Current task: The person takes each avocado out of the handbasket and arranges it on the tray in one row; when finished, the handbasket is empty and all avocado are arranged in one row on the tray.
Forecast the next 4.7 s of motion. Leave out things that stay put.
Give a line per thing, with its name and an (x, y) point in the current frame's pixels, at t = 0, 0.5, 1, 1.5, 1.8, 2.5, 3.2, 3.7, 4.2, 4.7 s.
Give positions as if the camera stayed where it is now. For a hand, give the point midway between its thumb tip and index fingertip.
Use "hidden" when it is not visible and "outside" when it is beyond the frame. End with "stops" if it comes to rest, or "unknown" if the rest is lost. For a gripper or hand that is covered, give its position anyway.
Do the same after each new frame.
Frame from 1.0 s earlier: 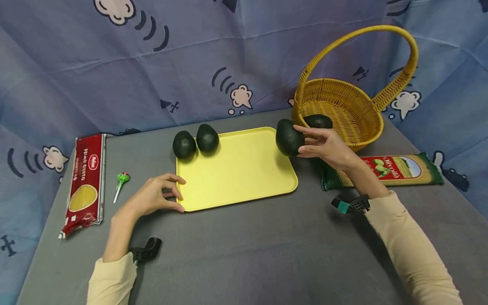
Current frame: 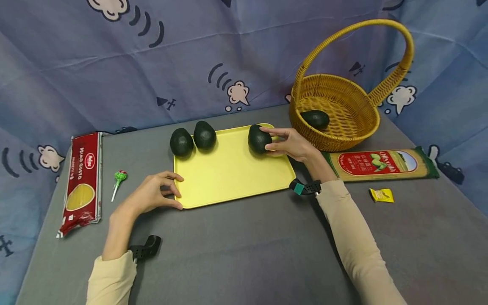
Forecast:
dark green avocado: (260, 139) (253, 137) (246, 133) (233, 133) (228, 133) stops
right hand: (272, 138) (265, 136) (257, 131) (245, 131) (240, 131) (241, 130) (283, 127) (336, 112) (331, 107) (325, 116)

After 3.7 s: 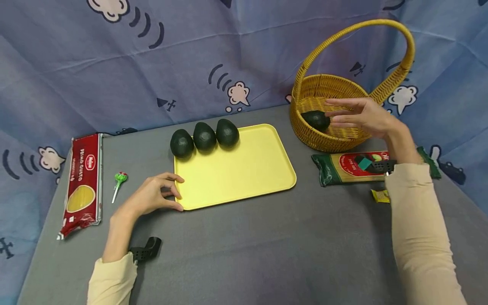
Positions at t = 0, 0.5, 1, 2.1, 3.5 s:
dark green avocado: (316, 120) (316, 120) (316, 120) (316, 118) (322, 108)
right hand: (337, 112) (331, 107) (326, 116) (325, 115) (335, 107)

